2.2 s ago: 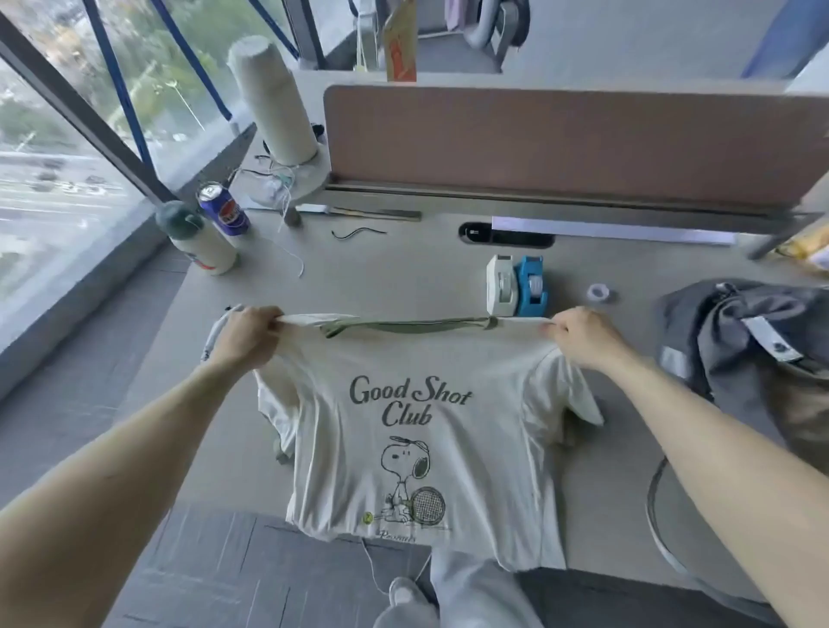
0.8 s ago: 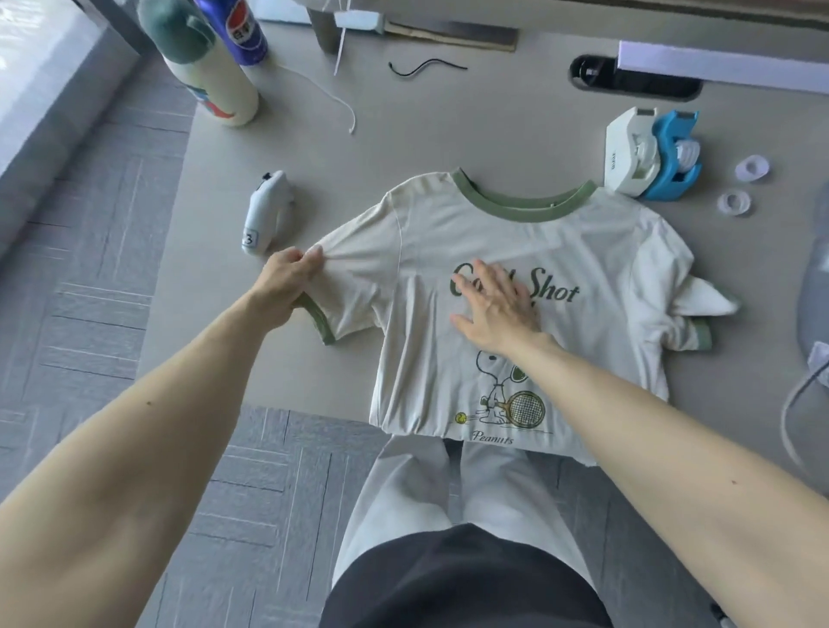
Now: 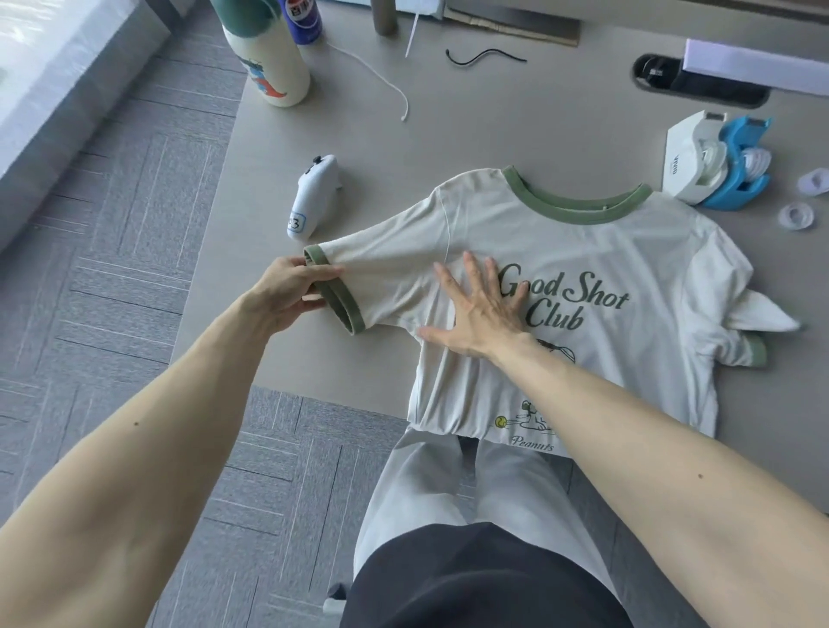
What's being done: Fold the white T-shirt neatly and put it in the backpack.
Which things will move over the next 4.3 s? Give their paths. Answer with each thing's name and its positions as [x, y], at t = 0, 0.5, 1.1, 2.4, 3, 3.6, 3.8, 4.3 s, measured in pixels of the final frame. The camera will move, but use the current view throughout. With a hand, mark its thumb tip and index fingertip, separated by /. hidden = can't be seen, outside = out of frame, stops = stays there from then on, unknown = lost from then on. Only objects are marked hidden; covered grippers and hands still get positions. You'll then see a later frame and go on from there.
white Snoopy T-shirt with green trim: [557, 339] [569, 344] [573, 344] [664, 374] [601, 353] [565, 346] [560, 350] [558, 355]
left hand: [343, 275]/[343, 271] [421, 255]/[418, 254] [544, 304]/[523, 279] [810, 278]/[803, 283] [625, 294]/[628, 277] [616, 263]/[616, 251] [634, 325]/[635, 293] [500, 359]/[484, 334]
right hand: [419, 332]/[442, 261] [457, 345]/[490, 269] [724, 337]/[744, 314] [823, 338]/[819, 331] [682, 345]/[685, 311] [695, 397]/[687, 361] [654, 400]/[659, 358] [675, 442]/[714, 430]

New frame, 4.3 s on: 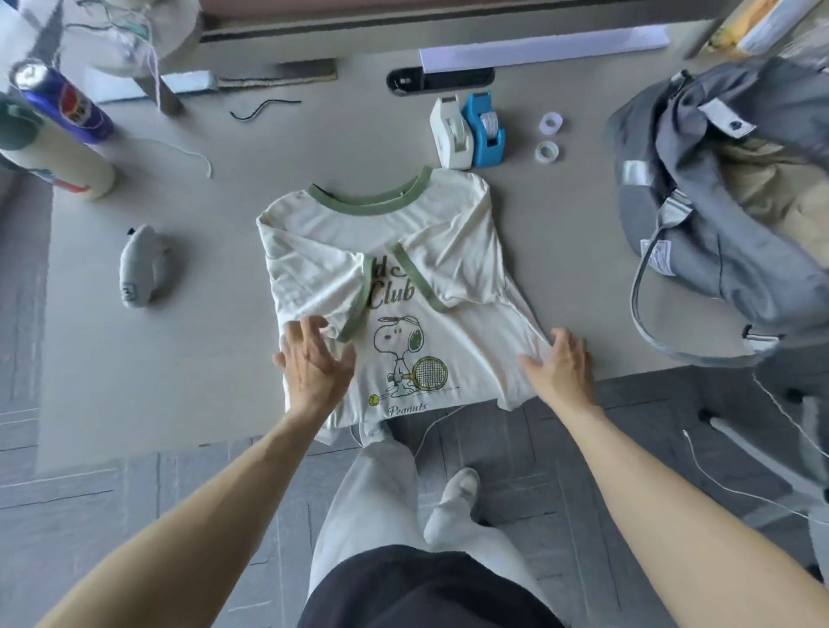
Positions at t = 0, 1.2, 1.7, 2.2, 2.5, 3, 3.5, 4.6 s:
white Snoopy T-shirt with green trim: [399, 324] [421, 379] [432, 417] [412, 343] [404, 291] [398, 277] stops
left hand: [347, 345]/[324, 328] [359, 490]/[369, 491] [350, 537]/[343, 517] [259, 355]/[275, 346] [256, 265]/[261, 251] [263, 214]/[259, 247] [304, 285]/[281, 301] [278, 207]/[265, 221]
right hand: [525, 360]/[553, 339] [513, 435]/[519, 436] [563, 439]/[566, 377] [555, 278]/[548, 275] [525, 207]/[514, 194] [495, 179]/[496, 197] [442, 215]/[437, 192] [460, 176]/[473, 180]

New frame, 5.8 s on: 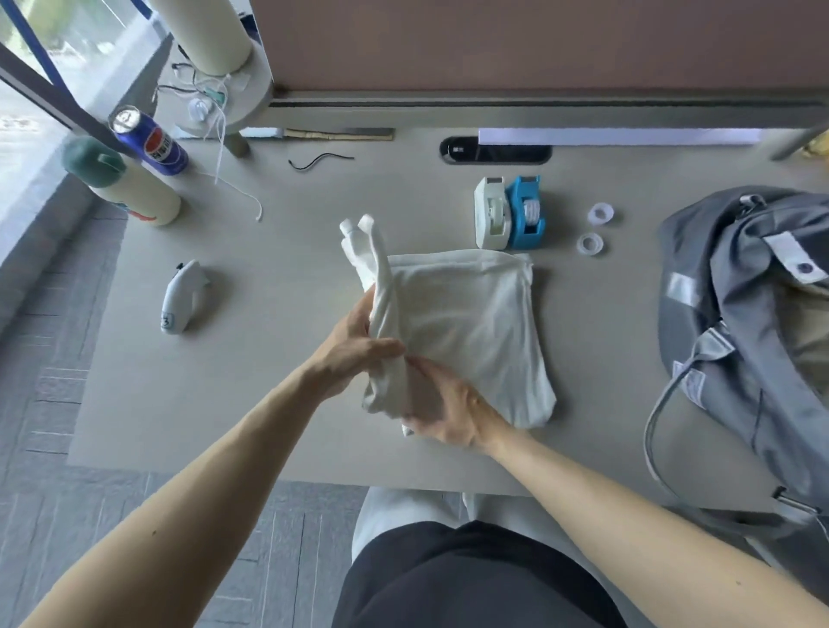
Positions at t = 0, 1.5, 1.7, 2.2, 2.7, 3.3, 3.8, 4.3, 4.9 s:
white Snoopy T-shirt with green trim: [447, 334] [476, 344] [475, 351] [550, 380] outside outside outside outside outside
left hand: [403, 352]/[406, 294] [443, 360]/[435, 318] [445, 374]/[447, 314] [504, 381]/[522, 273] outside outside outside outside outside
right hand: [403, 418]/[407, 355] [485, 353]/[511, 357] [478, 361]/[487, 354] [556, 377]/[568, 335] outside outside outside outside outside

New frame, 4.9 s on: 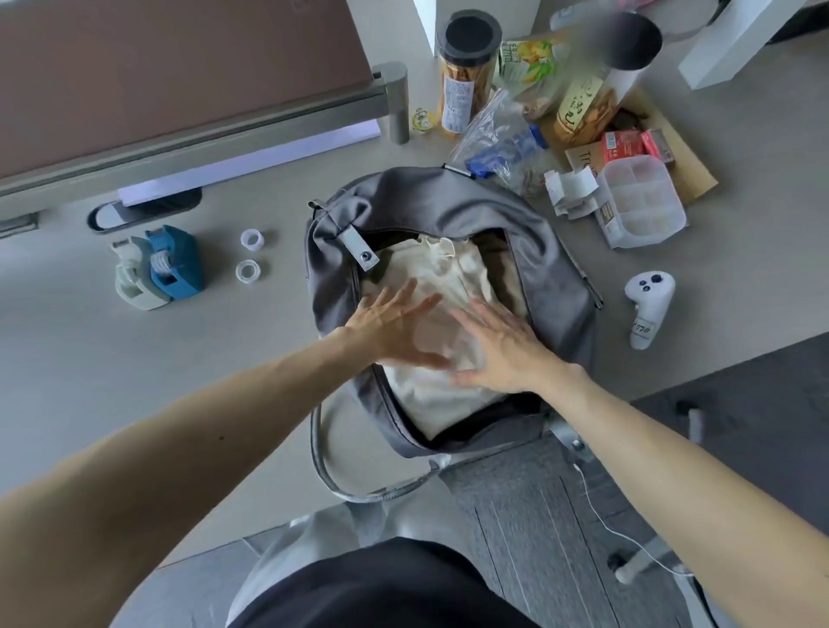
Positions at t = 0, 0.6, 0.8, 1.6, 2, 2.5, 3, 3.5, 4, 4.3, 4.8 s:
white Snoopy T-shirt with green trim: [438, 337] [438, 345] [432, 342] [294, 408] hidden hidden hidden hidden hidden hidden hidden
left hand: [446, 367]/[439, 290] [438, 418]/[434, 323] [437, 419]/[433, 325] outside outside unknown
right hand: [444, 378]/[451, 302] [456, 394]/[471, 329] [449, 394]/[468, 331] outside outside outside outside outside outside outside outside

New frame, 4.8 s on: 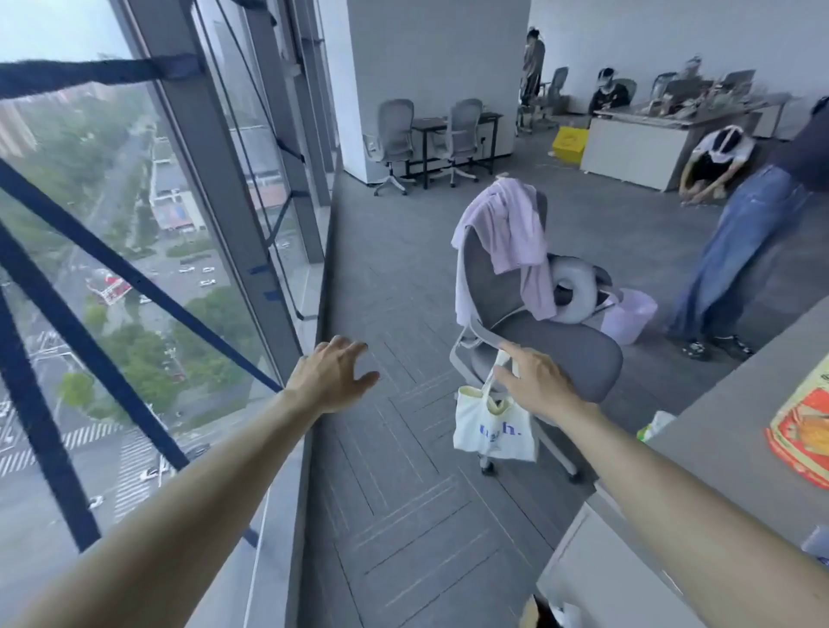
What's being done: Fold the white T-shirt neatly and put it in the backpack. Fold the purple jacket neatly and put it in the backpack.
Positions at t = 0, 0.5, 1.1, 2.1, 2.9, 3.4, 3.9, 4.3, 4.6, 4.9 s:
purple zip-up fleece jacket: [505, 236] [505, 236] [504, 234] [532, 233] [692, 303] outside hidden hidden hidden hidden
left hand: [379, 372]/[365, 345] [440, 258]/[437, 242] [488, 201]/[492, 183] [547, 154]/[539, 161] [767, 122]/[756, 147] unknown
right hand: [499, 366]/[498, 345] [506, 263]/[514, 255] [514, 226]/[531, 220] [582, 182]/[590, 192] [826, 230]/[805, 274] unknown

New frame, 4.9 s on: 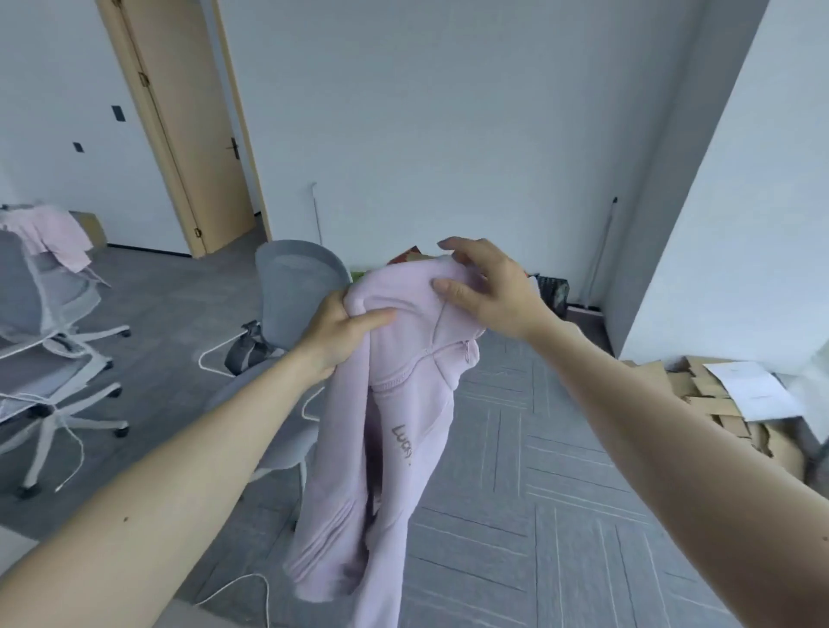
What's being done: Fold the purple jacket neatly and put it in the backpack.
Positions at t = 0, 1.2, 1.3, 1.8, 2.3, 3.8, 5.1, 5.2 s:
purple zip-up fleece jacket: [389, 414] [163, 320] [119, 330] outside outside outside outside outside
left hand: [393, 313]/[394, 296] [68, 274]/[56, 264] [14, 289]/outside outside outside outside outside outside
right hand: [439, 280]/[441, 248] [142, 253]/[129, 245] [98, 250]/[89, 244] outside outside outside outside outside

